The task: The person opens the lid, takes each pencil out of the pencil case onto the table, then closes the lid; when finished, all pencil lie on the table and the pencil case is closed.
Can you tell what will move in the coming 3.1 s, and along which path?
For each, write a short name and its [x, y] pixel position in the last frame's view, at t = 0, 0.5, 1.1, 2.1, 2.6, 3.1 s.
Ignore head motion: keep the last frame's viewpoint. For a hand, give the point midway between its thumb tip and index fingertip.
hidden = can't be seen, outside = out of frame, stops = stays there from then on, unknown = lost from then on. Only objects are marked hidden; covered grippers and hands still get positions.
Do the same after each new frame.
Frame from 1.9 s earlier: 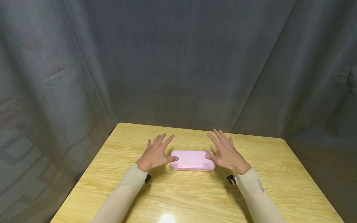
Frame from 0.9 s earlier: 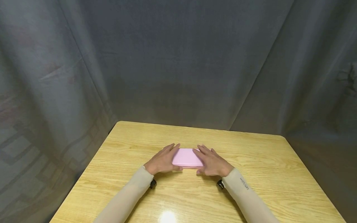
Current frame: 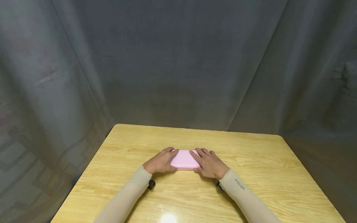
right hand: [194, 162] [195, 162] [194, 162] [200, 159] [204, 151] [208, 142]

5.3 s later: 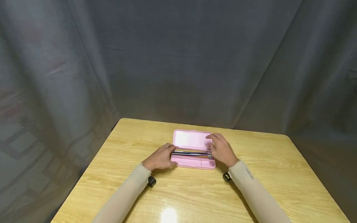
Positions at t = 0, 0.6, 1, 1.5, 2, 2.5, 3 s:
black pencil: hidden hidden hidden hidden [190, 153] [197, 146] [218, 141]
right hand: [210, 142] [204, 154] [202, 155] [204, 156] [203, 156] [212, 152] [229, 149]

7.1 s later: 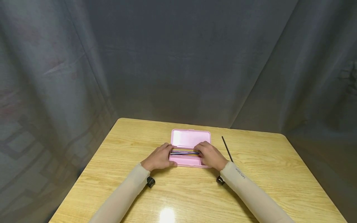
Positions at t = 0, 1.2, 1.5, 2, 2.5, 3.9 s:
dark blue pencil: hidden hidden hidden [187, 154] [188, 152] [227, 141]
right hand: [200, 153] [198, 156] [198, 156] [199, 156] [199, 155] [231, 143]

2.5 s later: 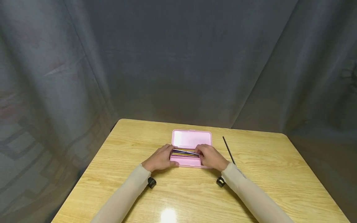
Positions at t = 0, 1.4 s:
dark blue pencil: [189, 152] [228, 141]
right hand: [200, 156] [232, 143]

